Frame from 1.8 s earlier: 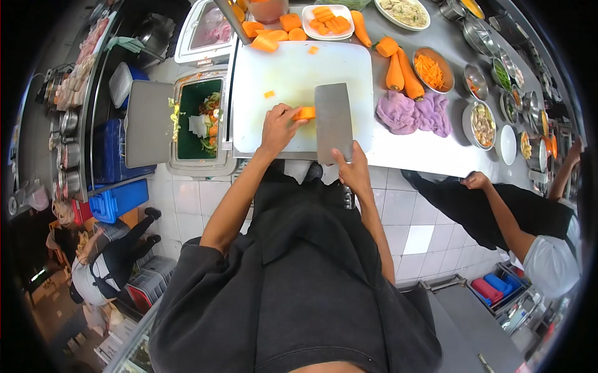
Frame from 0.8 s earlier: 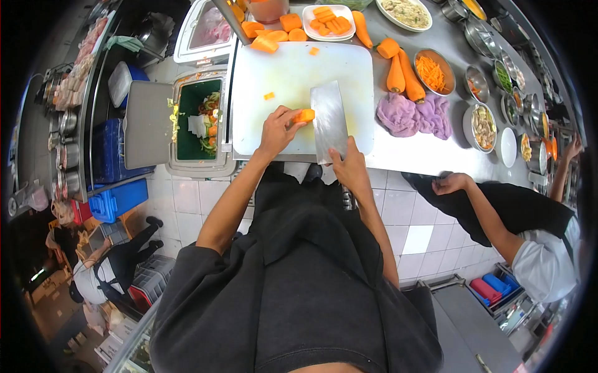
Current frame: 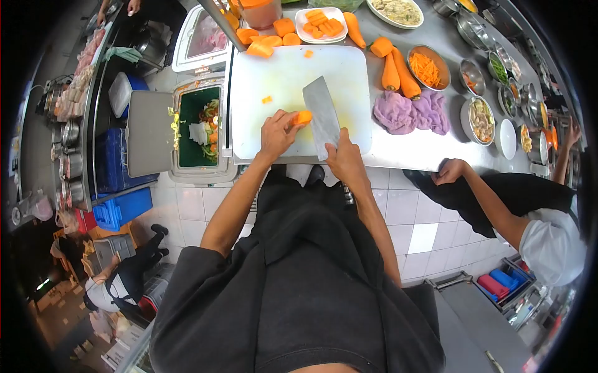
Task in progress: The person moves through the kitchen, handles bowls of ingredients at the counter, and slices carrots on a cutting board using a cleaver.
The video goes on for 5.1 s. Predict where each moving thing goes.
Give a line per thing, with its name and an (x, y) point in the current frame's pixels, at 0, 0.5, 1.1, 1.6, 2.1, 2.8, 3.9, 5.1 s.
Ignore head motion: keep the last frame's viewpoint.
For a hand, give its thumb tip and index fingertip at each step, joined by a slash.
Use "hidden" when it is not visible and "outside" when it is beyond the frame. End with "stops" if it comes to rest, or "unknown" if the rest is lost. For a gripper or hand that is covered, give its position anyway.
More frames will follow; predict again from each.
steel cleaver: (322, 119) (339, 131) (332, 133) (331, 131) (340, 131) (354, 125) (333, 129) (343, 125)
peeled carrot block: (302, 117) (305, 117) (305, 117) (304, 117) (307, 116) (317, 119) (307, 119) (313, 116)
left hand: (302, 124)/(299, 112) (303, 124)/(299, 113) (304, 124)/(299, 113) (304, 124)/(299, 113) (303, 123)/(298, 113) (315, 99)/(316, 86) (310, 113)/(301, 112) (309, 112)/(302, 112)
right hand: (329, 144)/(341, 135) (342, 153)/(349, 148) (337, 155)/(343, 149) (333, 153)/(339, 143) (338, 150)/(342, 145) (354, 144)/(359, 142) (338, 152)/(348, 144) (350, 147)/(355, 140)

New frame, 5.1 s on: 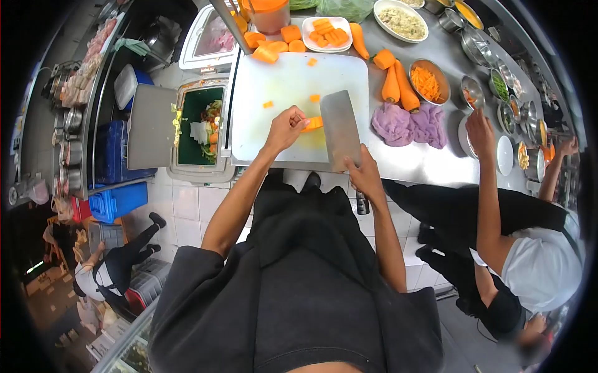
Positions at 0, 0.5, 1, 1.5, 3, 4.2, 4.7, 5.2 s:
steel cleaver: (341, 133) (336, 132) (333, 128) (332, 129) (351, 140) (363, 151) (354, 149) (321, 133)
peeled carrot block: (312, 123) (311, 124) (311, 123) (311, 124) (308, 104) (310, 106) (300, 117) (295, 123)
left hand: (309, 119)/(302, 118) (308, 119)/(301, 118) (309, 118)/(301, 117) (309, 119)/(301, 119) (296, 108)/(291, 106) (298, 111)/(292, 104) (295, 120)/(293, 112) (291, 119)/(291, 118)
right hand: (346, 155)/(351, 149) (341, 153)/(347, 148) (338, 148)/(344, 140) (335, 149)/(342, 141) (350, 157)/(354, 155) (359, 170)/(365, 169) (352, 169)/(358, 167) (325, 155)/(332, 148)

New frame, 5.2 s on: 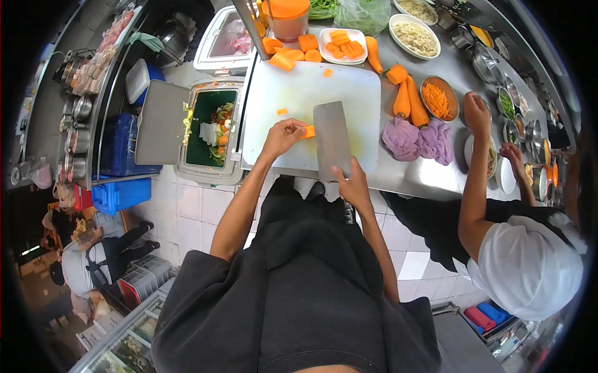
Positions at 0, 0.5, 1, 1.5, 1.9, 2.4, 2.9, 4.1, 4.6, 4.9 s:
steel cleaver: (333, 144) (330, 141) (329, 142) (322, 136) (333, 140) stops

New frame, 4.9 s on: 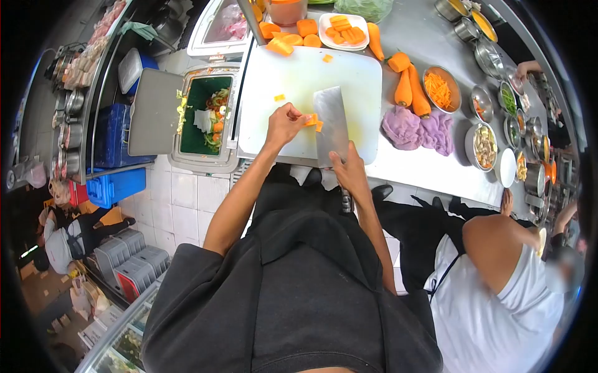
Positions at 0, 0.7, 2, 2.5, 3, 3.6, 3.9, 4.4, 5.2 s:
steel cleaver: (331, 130) (347, 133) (367, 128) (381, 155) (365, 146) (345, 137) (331, 133) (330, 132) (325, 127)
peeled carrot block: (310, 119) (316, 119) hidden (316, 127) (312, 106) (306, 126) (301, 126) (307, 125) (308, 125)
left hand: (309, 114)/(298, 117) (317, 121)/(313, 109) (356, 110)/(355, 84) (319, 121)/(327, 112) (308, 111)/(305, 108) (298, 130)/(297, 118) (299, 130)/(298, 118) (310, 121)/(302, 121) (310, 120)/(301, 123)
right hand: (332, 151)/(344, 143) (344, 154)/(351, 151) (363, 146)/(369, 144) (377, 172)/(382, 169) (365, 167)/(369, 164) (346, 161)/(352, 156) (331, 155)/(338, 150) (331, 154)/(339, 150) (328, 152)/(342, 140)

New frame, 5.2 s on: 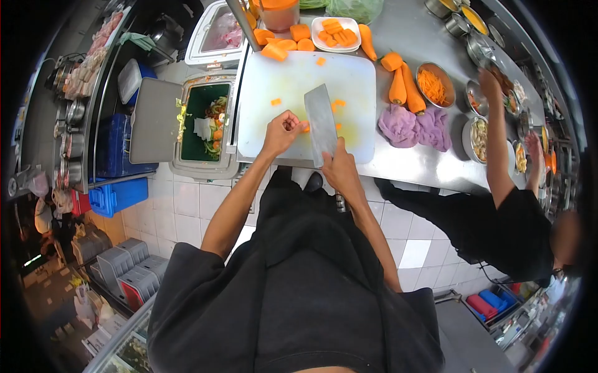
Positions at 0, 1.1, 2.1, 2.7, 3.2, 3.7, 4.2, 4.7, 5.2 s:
steel cleaver: (321, 127) (337, 134) (330, 131) (330, 136) (329, 135) (332, 136) (331, 134) (330, 132) (342, 135)
right hand: (325, 151)/(339, 140) (335, 155)/(345, 151) (329, 151)/(336, 143) (329, 156)/(341, 150) (329, 155)/(339, 151) (332, 156)/(340, 152) (333, 154)/(342, 150) (331, 151)/(338, 146) (339, 153)/(342, 148)

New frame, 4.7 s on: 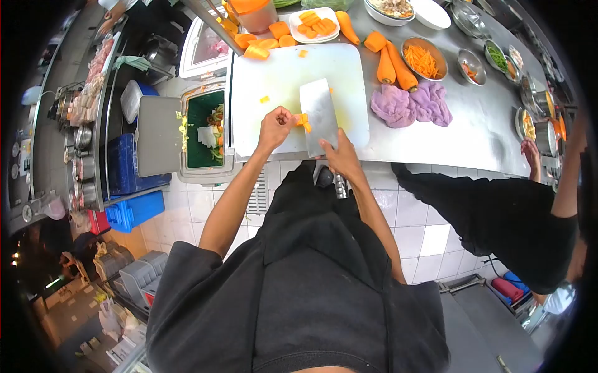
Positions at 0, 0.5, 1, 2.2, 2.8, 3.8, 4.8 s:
steel cleaver: (320, 120) (331, 121) (322, 123) (354, 123) (360, 124) stops
peeled carrot block: (300, 119) (303, 118) (300, 119) (297, 120) (285, 102) (306, 18) (304, 17)
left hand: (298, 115)/(290, 120) (298, 116)/(291, 118) (297, 116)/(289, 114) (308, 77)/(297, 60) (286, 110)/(281, 89) (301, 20)/(305, 25) (331, 92)/(331, 84)
right hand: (322, 139)/(330, 133) (331, 140)/(334, 134) (326, 143)/(334, 137) (356, 143)/(362, 140) (361, 144)/(371, 140) (356, 146)/(368, 140) (355, 146)/(367, 140)

